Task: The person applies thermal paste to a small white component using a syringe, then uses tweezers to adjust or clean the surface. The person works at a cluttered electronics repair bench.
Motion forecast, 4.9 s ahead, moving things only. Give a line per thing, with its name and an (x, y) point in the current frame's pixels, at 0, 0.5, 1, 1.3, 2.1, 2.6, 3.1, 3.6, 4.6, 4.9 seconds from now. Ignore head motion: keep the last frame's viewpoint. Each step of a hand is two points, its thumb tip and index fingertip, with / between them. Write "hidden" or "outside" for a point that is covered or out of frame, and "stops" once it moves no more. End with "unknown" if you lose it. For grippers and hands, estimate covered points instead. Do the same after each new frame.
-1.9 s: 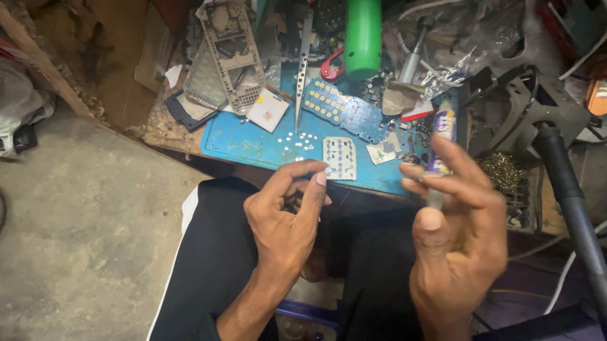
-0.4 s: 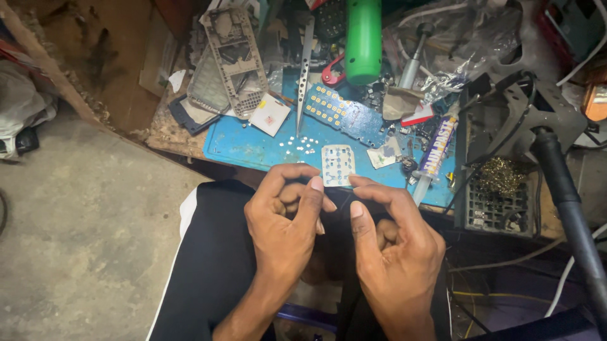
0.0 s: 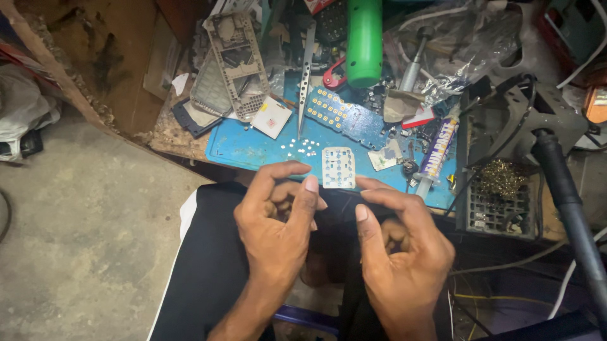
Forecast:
metal tweezers: (305, 78) (305, 78) (318, 47) (350, 90) (468, 249) (428, 231) (455, 191) (443, 204) (440, 244) (411, 246)
left hand: (315, 180)/(307, 169) (312, 83)/(291, 62) (311, 75)/(298, 68) (334, 159)/(336, 143) (261, 147)/(270, 141) (432, 278)/(419, 182) (398, 272)/(409, 214) (377, 239)/(366, 219) (284, 179)/(291, 172) (315, 196)/(315, 198)
right hand: (362, 209)/(370, 196) (362, 217)/(354, 202) (356, 224)/(346, 210) (398, 234)/(399, 181) (462, 251)/(456, 223) (449, 239)/(422, 163) (386, 244)/(437, 152) (365, 215)/(411, 184) (419, 220)/(414, 202) (374, 214)/(377, 197)

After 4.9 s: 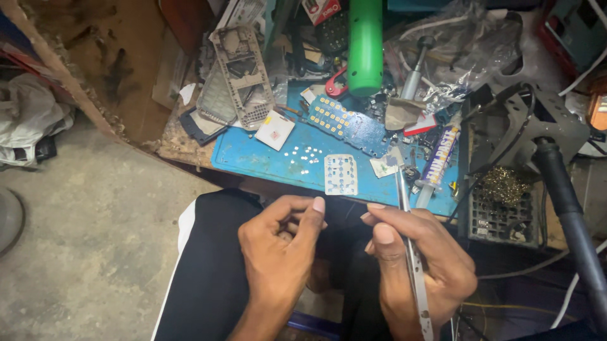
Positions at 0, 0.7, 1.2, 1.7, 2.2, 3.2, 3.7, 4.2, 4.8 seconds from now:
white keypad membrane: (340, 174) (340, 174) (337, 179) (350, 190) (331, 207) (282, 190) (279, 191) (273, 191) (263, 186)
metal tweezers: (413, 253) (402, 246) (403, 244) (392, 248) (385, 264) (414, 222) (388, 193) (372, 200) (374, 201)
left hand: (318, 202)/(318, 204) (331, 194)/(332, 211) (327, 198)/(331, 206) (334, 214)/(340, 217) (290, 194)/(332, 183) (249, 173)/(289, 156) (251, 175)/(287, 161) (244, 174)/(280, 161) (232, 171)/(263, 151)
right hand: (376, 220)/(379, 204) (366, 219)/(371, 201) (366, 217)/(371, 203) (361, 218)/(369, 203) (351, 234)/(356, 222) (380, 198)/(388, 176) (349, 172)/(358, 158) (342, 185)/(351, 172) (346, 185)/(354, 175)

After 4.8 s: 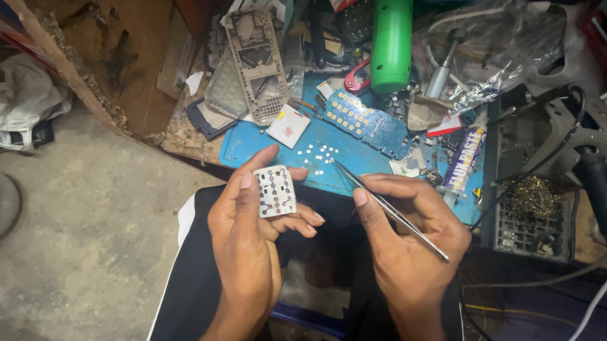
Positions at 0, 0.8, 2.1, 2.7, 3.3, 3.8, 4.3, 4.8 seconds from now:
white keypad membrane: (275, 191) (278, 188) (322, 176) (305, 173) (306, 170) (308, 167) (338, 112) (313, 114)
metal tweezers: (392, 211) (399, 216) (387, 206) (397, 200) (398, 199) (401, 200) (416, 199) (413, 188)
left hand: (242, 174)/(274, 151) (246, 170)/(273, 144) (295, 150)/(322, 125) (272, 149)/(302, 121) (272, 147)/(303, 118) (276, 140)/(306, 113) (307, 79)/(342, 64) (287, 84)/(316, 65)
right hand: (362, 193)/(371, 182) (370, 193)/(379, 186) (357, 174)/(375, 173) (373, 175)/(386, 177) (371, 172)/(381, 173) (374, 173)/(384, 172) (388, 169)/(396, 170) (387, 164)/(399, 162)

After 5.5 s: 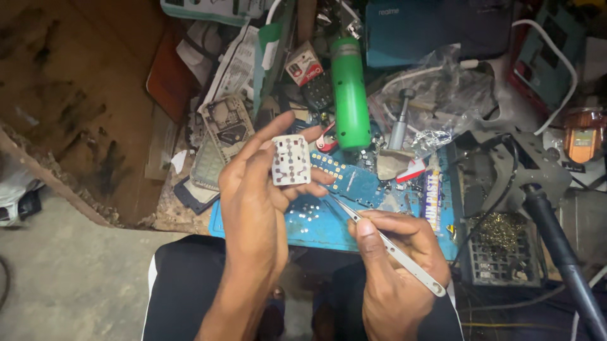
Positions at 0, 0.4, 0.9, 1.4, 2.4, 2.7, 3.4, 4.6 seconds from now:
white keypad membrane: (290, 160) (287, 165) (317, 178) (323, 184) (329, 195) stops
metal tweezers: (389, 246) (403, 241) (407, 227) (412, 230) (407, 230) (405, 237) stops
left hand: (267, 141)/(291, 116) (266, 147)/(286, 120) (298, 163)/(325, 135) (305, 164)/(336, 144) (312, 175)/(344, 160) stops
right hand: (364, 226)/(376, 222) (382, 223)/(391, 219) (386, 211)/(398, 206) (392, 212)/(402, 209) (383, 212)/(394, 208) (375, 217)/(387, 213) (367, 220)/(380, 214) (380, 220)/(392, 216)

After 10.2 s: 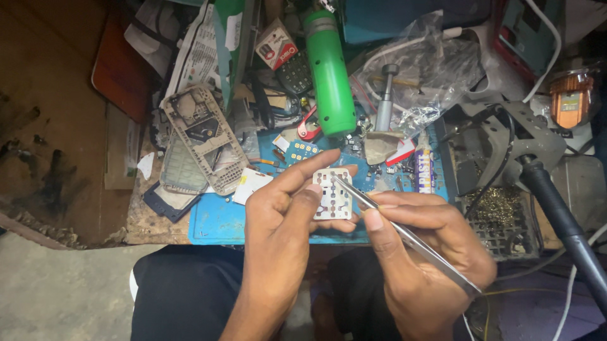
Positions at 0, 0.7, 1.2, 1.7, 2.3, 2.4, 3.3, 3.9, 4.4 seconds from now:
white keypad membrane: (332, 194) (332, 194) (331, 194) (331, 194) (280, 171) (266, 168) (272, 172) stops
metal tweezers: (407, 235) (407, 236) (408, 236) (409, 236) (413, 234) (407, 235) (369, 239) (365, 243) (362, 248)
left hand: (315, 182)/(337, 154) (314, 181)/(336, 154) (312, 179)/(334, 152) (313, 181)/(333, 151) (258, 165)/(271, 135) (244, 163)/(259, 134) (251, 164)/(266, 140) stops
right hand: (375, 215)/(390, 212) (373, 216)/(388, 213) (377, 215)/(392, 212) (376, 216)/(391, 218) (382, 213)/(398, 214) (373, 216)/(387, 213) (341, 230)/(348, 222) (339, 231)/(344, 223) (335, 233)/(343, 229)

